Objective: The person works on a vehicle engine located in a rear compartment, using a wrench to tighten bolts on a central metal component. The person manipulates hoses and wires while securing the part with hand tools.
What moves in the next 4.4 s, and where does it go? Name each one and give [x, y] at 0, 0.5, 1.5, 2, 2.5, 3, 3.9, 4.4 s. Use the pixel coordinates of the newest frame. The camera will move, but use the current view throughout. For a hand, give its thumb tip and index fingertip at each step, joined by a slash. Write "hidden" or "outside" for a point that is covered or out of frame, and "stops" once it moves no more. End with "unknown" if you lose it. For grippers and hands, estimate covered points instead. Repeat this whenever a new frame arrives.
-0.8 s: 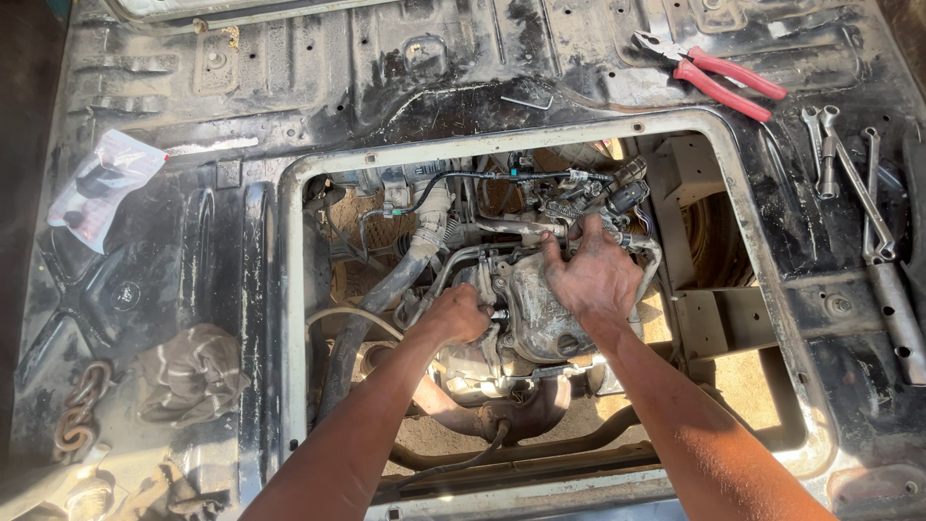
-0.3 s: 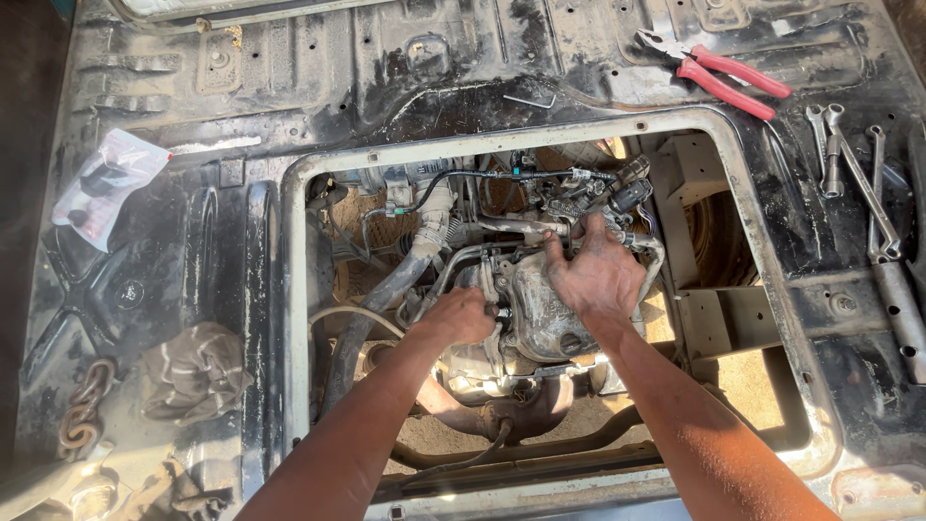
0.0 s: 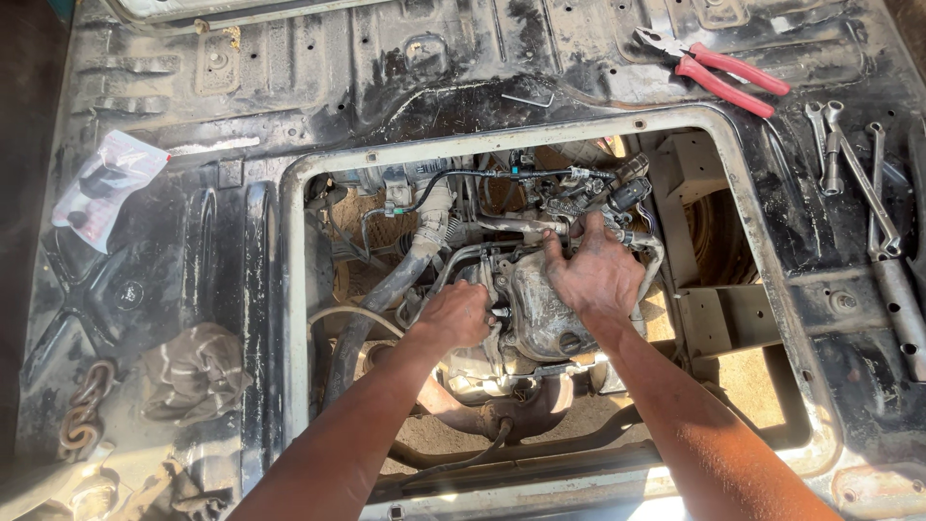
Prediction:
left hand: [482, 328]/[470, 322] [476, 328]/[466, 326] [476, 327]/[466, 325] [479, 321]/[468, 316] [480, 317]/[471, 314] [485, 324]/[474, 321] [494, 327]/[477, 315] [495, 320]/[486, 306]

